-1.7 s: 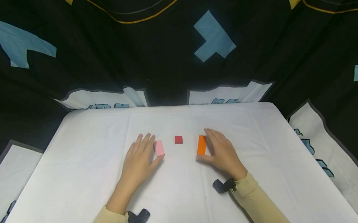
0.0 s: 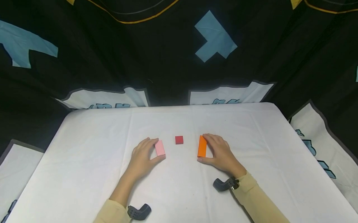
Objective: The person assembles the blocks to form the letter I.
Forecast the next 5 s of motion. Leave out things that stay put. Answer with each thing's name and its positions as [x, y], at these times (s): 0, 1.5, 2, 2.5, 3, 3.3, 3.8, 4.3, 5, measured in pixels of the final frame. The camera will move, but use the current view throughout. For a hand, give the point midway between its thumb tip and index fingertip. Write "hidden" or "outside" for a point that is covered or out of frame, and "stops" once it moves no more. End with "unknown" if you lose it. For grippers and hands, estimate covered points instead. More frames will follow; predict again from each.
pink rectangular block: [160, 148] [175, 175] [180, 189] stops
left hand: [157, 147] [173, 174] [179, 188] [180, 190] [179, 190] [178, 192] stops

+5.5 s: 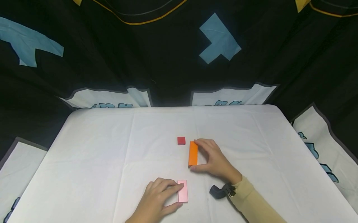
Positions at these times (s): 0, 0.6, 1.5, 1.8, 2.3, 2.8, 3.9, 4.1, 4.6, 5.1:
orange rectangular block: [193, 154] [185, 161] [183, 165] stops
right hand: [187, 154] [180, 162] [178, 165] stops

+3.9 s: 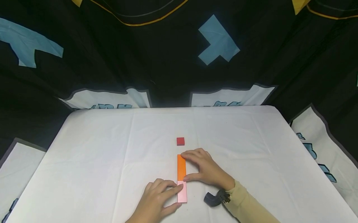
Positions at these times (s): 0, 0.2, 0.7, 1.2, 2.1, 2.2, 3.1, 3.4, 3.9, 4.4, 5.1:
left hand: [179, 194] [179, 194] [178, 193] [178, 194] [174, 190] [172, 189] [158, 178] [157, 176] [156, 162] [167, 143] [176, 142]
right hand: [178, 167] [177, 166] [177, 167] [177, 167] [181, 164] [182, 164] [184, 168] [179, 173] [176, 177] stops

